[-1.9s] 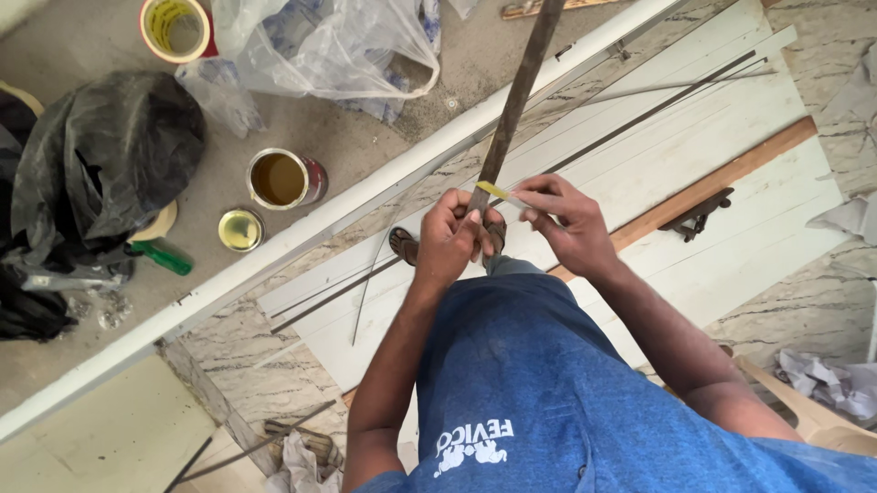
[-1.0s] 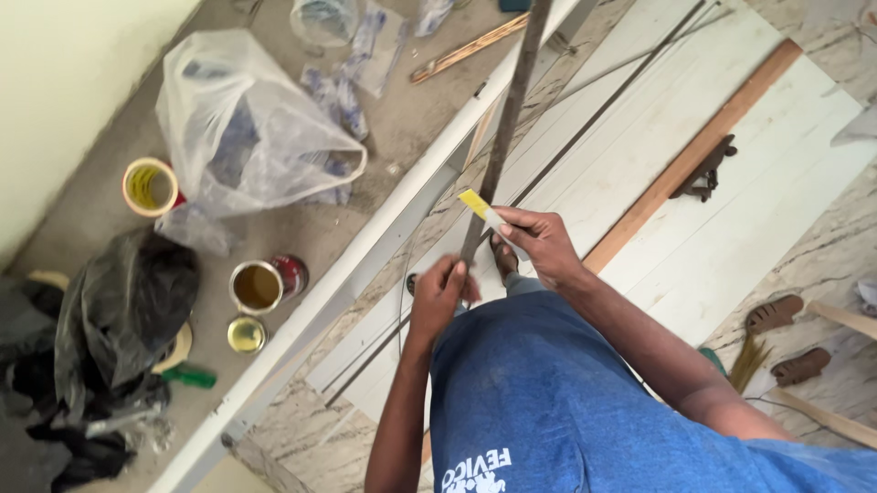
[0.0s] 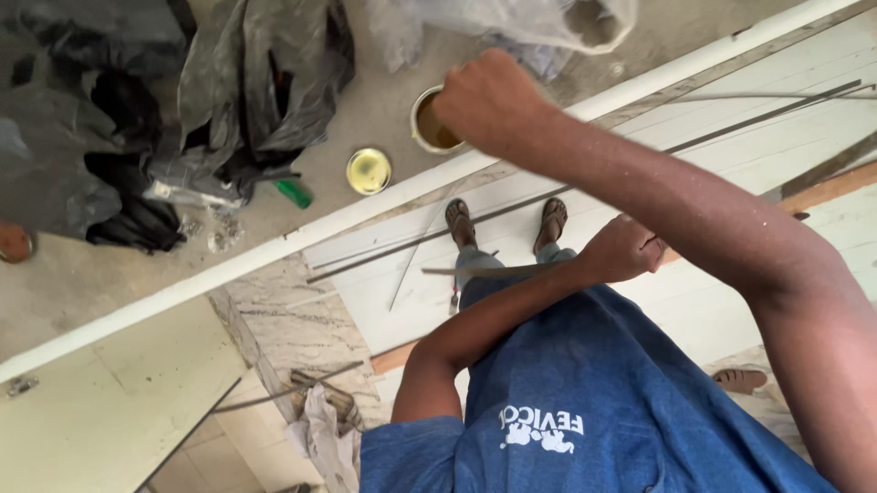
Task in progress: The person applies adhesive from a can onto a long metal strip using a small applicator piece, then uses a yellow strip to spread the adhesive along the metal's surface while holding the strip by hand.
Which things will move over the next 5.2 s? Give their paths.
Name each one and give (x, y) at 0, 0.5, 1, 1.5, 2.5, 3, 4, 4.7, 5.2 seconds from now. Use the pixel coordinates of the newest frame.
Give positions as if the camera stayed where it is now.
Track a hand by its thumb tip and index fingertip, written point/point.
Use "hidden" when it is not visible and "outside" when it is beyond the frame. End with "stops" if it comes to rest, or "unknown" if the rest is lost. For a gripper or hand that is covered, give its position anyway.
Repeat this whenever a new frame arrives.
long dark flexible strip: (671, 238) (716, 211) (699, 207) (689, 211) (697, 194) (702, 203) (689, 218) (673, 219) (676, 217)
small yellow-tipped applicator strip: (589, 164) (497, 121) (503, 106) (493, 126) (738, 211) (709, 238) (706, 250) (688, 259) (694, 256)
left hand: (663, 239)/(657, 254) (636, 246)/(642, 254) (632, 241)/(622, 259) (619, 251)/(617, 256) (643, 229)/(650, 233) (655, 232)/(660, 239) (632, 246)/(650, 248) (623, 256)/(642, 255) (623, 249)/(633, 249)
right hand: (470, 114)/(480, 117) (515, 139)/(503, 111) (510, 133)/(499, 101) (508, 128)/(493, 124) (735, 239)/(739, 216) (706, 259)/(715, 236) (699, 280)/(716, 250) (683, 295)/(698, 258) (688, 281)/(702, 255)

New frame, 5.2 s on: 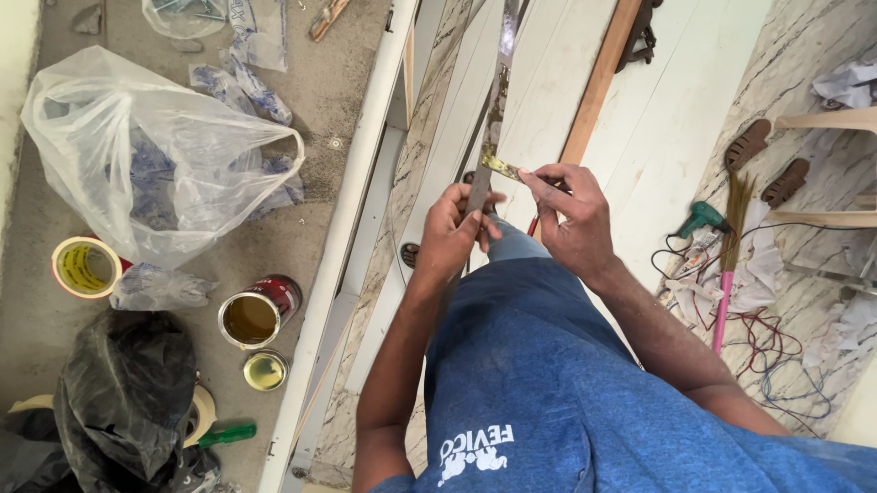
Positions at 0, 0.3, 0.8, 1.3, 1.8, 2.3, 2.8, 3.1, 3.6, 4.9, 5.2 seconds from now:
long dark flexible strip: (491, 144) (489, 145) (513, 145) (504, 138) (511, 136) (512, 130) (516, 132) (504, 145) (512, 139) (502, 160) (509, 152)
small yellow-tipped applicator strip: (519, 174) (515, 180) (571, 91) (565, 80) (563, 70) (573, 72) (562, 64) (534, 125) (512, 148) (519, 190) (537, 173)
left hand: (479, 207)/(487, 199) (478, 201)/(488, 201) (487, 221)/(493, 191) (475, 225)/(482, 203) (479, 225)/(488, 204) (479, 224)/(487, 198) (483, 226)/(490, 199) (485, 222)/(490, 194) (487, 218)/(492, 191) (490, 206)/(503, 199) (489, 213)/(503, 205)
right hand: (539, 192)/(520, 171) (542, 203)/(515, 176) (588, 113)/(579, 91) (584, 100)/(567, 82) (581, 86)/(566, 69) (593, 89)/(577, 77) (580, 80)/(563, 70) (550, 142)/(534, 130) (541, 148)/(519, 142) (545, 204)/(524, 189) (557, 191)/(539, 172)

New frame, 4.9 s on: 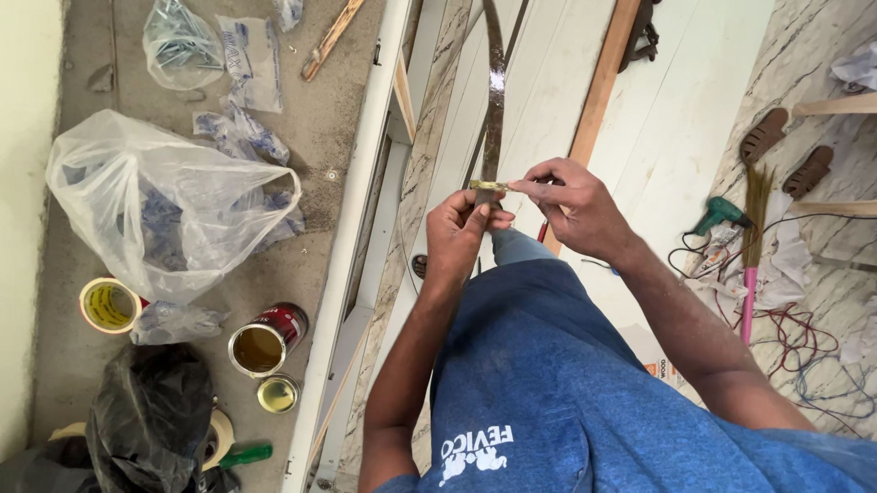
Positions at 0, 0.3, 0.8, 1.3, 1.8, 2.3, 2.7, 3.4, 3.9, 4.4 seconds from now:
long dark flexible strip: (491, 157) (497, 149) (496, 158) (499, 168) (497, 180) (488, 189) (497, 174) (501, 187) stops
small yellow-tipped applicator strip: (508, 186) (523, 167) (498, 176) (511, 192) (522, 178) (506, 174) (513, 194) (543, 93) (574, 138) (538, 166)
left hand: (485, 204)/(497, 196) (485, 212)/(498, 202) (492, 215)/(504, 203) (493, 210)/(503, 201) (482, 231)/(493, 217) (485, 230)/(499, 213) (490, 220)/(500, 209) (480, 232)/(489, 210) (484, 209)/(498, 191) (490, 207)/(502, 198)
right hand: (537, 196)/(512, 185) (546, 182)/(524, 166) (533, 190)/(502, 176) (537, 204)/(513, 190) (545, 194)/(524, 178) (529, 186)/(507, 174) (543, 206)/(521, 195) (572, 82)/(548, 82) (591, 147)/(581, 131) (564, 183)/(543, 168)

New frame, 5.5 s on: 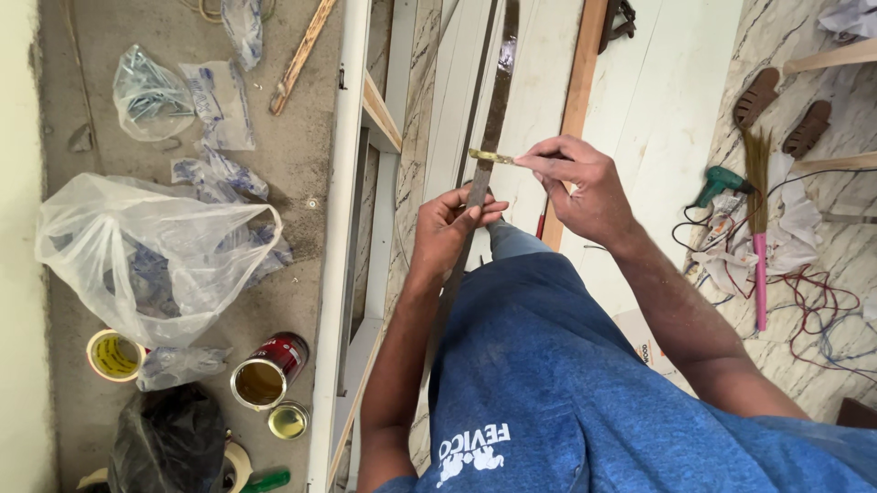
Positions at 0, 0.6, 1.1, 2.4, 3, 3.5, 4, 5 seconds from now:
small yellow-tipped applicator strip: (511, 160) (503, 142) (524, 164) (527, 144) (507, 161) (509, 180) (519, 162) (510, 185)
right hand: (540, 172)/(519, 161) (527, 159)/(505, 151) (548, 176)/(529, 163) (553, 158)/(532, 145) (544, 173)/(515, 164) (543, 189)/(515, 178) (546, 175)/(519, 165) (540, 195)/(512, 186)

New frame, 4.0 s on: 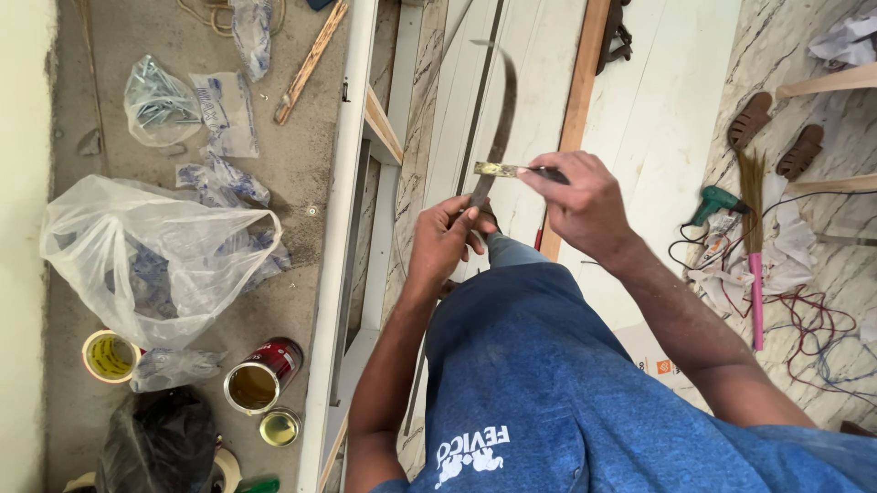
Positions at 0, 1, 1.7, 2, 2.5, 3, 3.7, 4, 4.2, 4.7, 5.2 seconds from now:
long dark flexible strip: (481, 192) (477, 184) (480, 191) (486, 165) (489, 193) (491, 170) (502, 174) (497, 178) (500, 180) (514, 145) (517, 153)
small yellow-tipped applicator strip: (517, 171) (508, 194) (506, 195) (499, 204) (500, 189) (539, 139) (511, 140) (519, 160) (553, 157) (275, 313) (277, 277)
left hand: (474, 210)/(487, 203) (478, 208)/(491, 200) (481, 205)/(491, 199) (481, 209)/(489, 213) (483, 227)/(489, 232) (494, 201)/(496, 174) (504, 199)/(508, 174) (501, 197)/(509, 179) (502, 199)/(504, 171) (518, 148)/(529, 134) (514, 172)/(514, 133)
right hand: (543, 183)/(517, 173) (538, 203)/(509, 194) (519, 203)/(506, 184) (509, 207)/(492, 191) (507, 191)/(492, 175) (562, 155)/(546, 135) (546, 142)/(515, 141) (552, 168)/(521, 159) (582, 169)/(561, 157) (293, 266)/(276, 294) (274, 257)/(272, 258)

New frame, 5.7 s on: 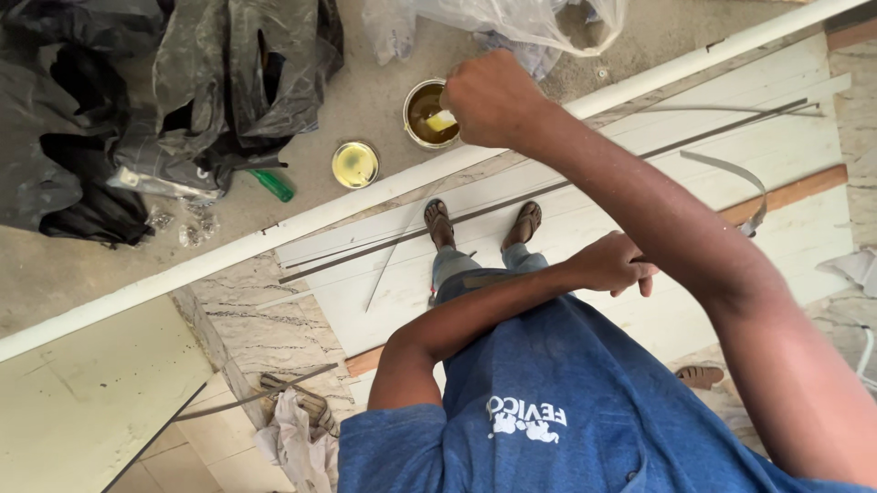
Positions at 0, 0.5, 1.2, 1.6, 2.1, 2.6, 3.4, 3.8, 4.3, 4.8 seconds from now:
long dark flexible strip: (650, 259) (640, 261) (632, 255) (646, 242) (665, 243) (667, 251) (670, 253) (660, 260) (655, 255) (652, 263)
small yellow-tipped applicator strip: (445, 118) (474, 114) (494, 118) (693, 165) (742, 257) (735, 270) (738, 274) (719, 291) (686, 300) (741, 256)
left hand: (654, 267)/(666, 264) (642, 267)/(657, 263) (637, 265)/(642, 272) (630, 252)/(645, 248) (650, 254)/(656, 258) (654, 262)/(655, 266) (657, 265)/(660, 268) (645, 273)/(665, 267) (640, 263)/(645, 268) (628, 275)/(653, 274)
right hand: (471, 110)/(463, 111) (490, 123)/(480, 115) (507, 119)/(496, 141) (706, 186)/(695, 162) (737, 277)/(747, 256) (723, 293)/(745, 269) (730, 301)/(747, 274) (720, 304)/(730, 283) (696, 312)/(690, 295) (743, 283)/(748, 258)

